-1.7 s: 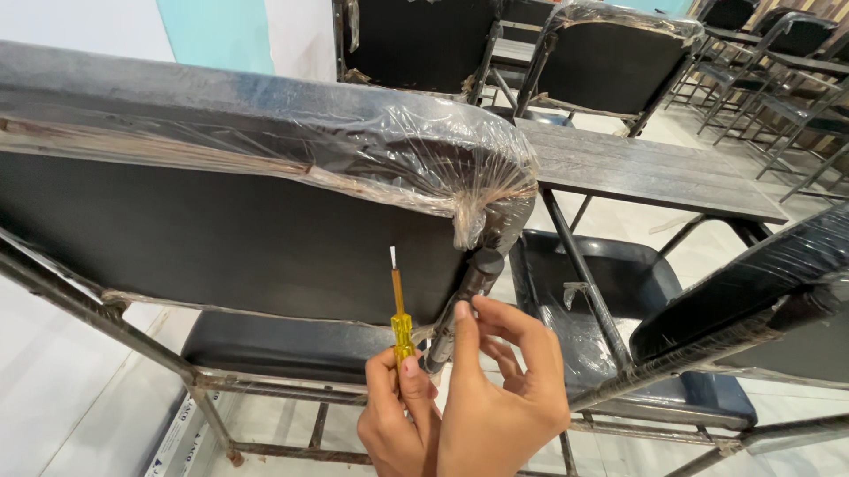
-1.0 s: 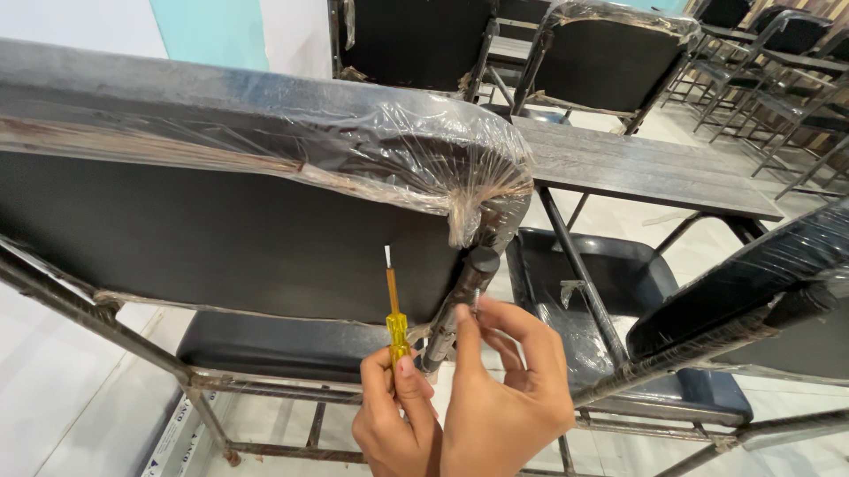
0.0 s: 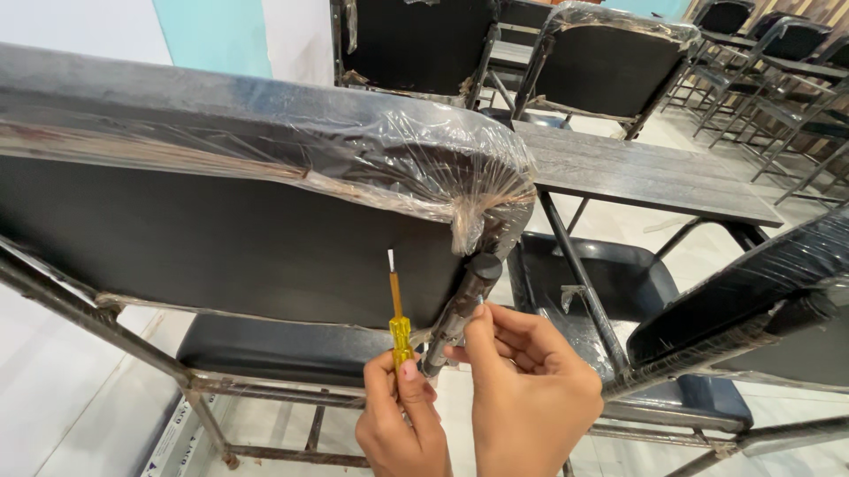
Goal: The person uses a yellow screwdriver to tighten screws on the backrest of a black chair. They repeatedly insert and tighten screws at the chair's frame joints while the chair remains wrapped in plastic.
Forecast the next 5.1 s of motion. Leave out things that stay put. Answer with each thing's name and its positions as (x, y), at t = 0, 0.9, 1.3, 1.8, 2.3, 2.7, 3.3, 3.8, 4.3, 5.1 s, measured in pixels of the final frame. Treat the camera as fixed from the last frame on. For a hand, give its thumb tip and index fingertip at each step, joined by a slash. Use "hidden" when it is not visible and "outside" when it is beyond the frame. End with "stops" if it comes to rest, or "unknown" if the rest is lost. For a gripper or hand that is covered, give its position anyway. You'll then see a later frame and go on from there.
yellow screwdriver: (398, 319) (409, 311) (409, 312) (393, 310) (359, 304) (292, 350) (201, 442) (166, 368) (89, 339) (157, 289)
left hand: (406, 362)/(412, 361) (416, 354)/(419, 349) (416, 355)/(416, 350) (398, 352)/(400, 346) (335, 336)/(315, 311) outside outside outside outside (102, 307)/(118, 309)
right hand: (479, 307)/(483, 305) (494, 305)/(487, 334) (479, 301)/(473, 322) (430, 321)/(444, 330) (339, 330)/(329, 311) (291, 360)/(267, 381) (209, 460)/outside (149, 386)/(151, 407) (46, 350)/(66, 376) (134, 285)/(160, 292)

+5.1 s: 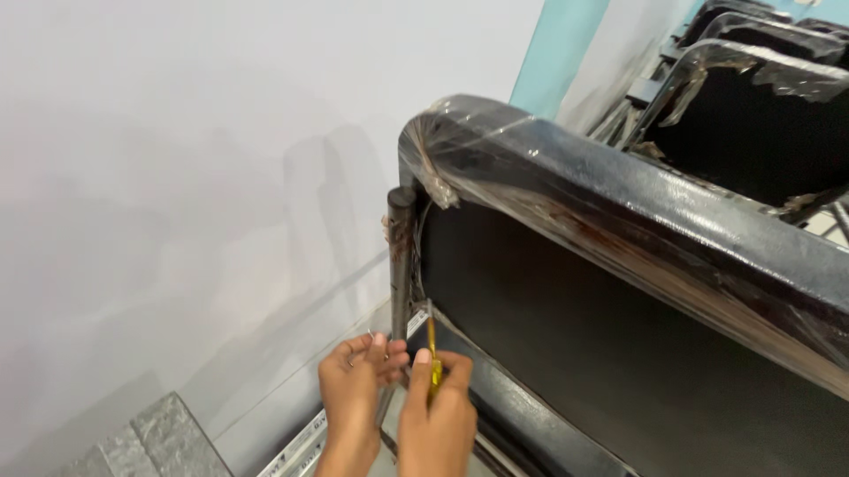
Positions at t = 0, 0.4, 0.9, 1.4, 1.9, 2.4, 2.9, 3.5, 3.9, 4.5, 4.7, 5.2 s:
yellow screwdriver: (434, 360) (353, 348) (247, 417) outside (328, 390) (350, 333) (344, 345) outside outside outside outside outside
left hand: (377, 341)/(383, 344) (326, 356)/(333, 352) (228, 434)/(257, 424) (230, 474)/(261, 450) (301, 387)/(317, 370) (330, 331)/(351, 321) (330, 342)/(336, 332) outside outside outside outside outside
right hand: (422, 352)/(431, 359) (341, 368)/(359, 340) outside/(252, 447) (395, 69)/(410, 94) (447, 238)/(433, 282) (451, 243)/(435, 286) (461, 238)/(441, 284) (464, 235)/(442, 284) (429, 211)/(410, 265) (417, 161)/(403, 225) (412, 101)/(412, 176) (377, 151)/(416, 156)

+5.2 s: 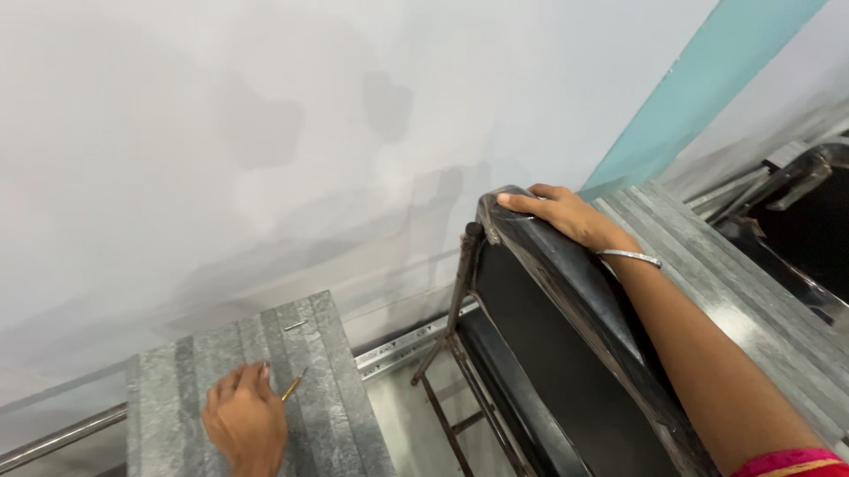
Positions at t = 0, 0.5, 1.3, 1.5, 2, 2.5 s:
left hand: (265, 372)/(263, 365) (416, 297)/(418, 294) (449, 275)/(447, 270) (452, 276)/(451, 271) (451, 271)/(451, 268) (433, 274)/(432, 269)
right hand: (506, 200)/(531, 197) (536, 181)/(539, 194) (540, 195)/(541, 206) (534, 198)/(539, 207) (560, 206)/(569, 217) (493, 352)/(467, 368)

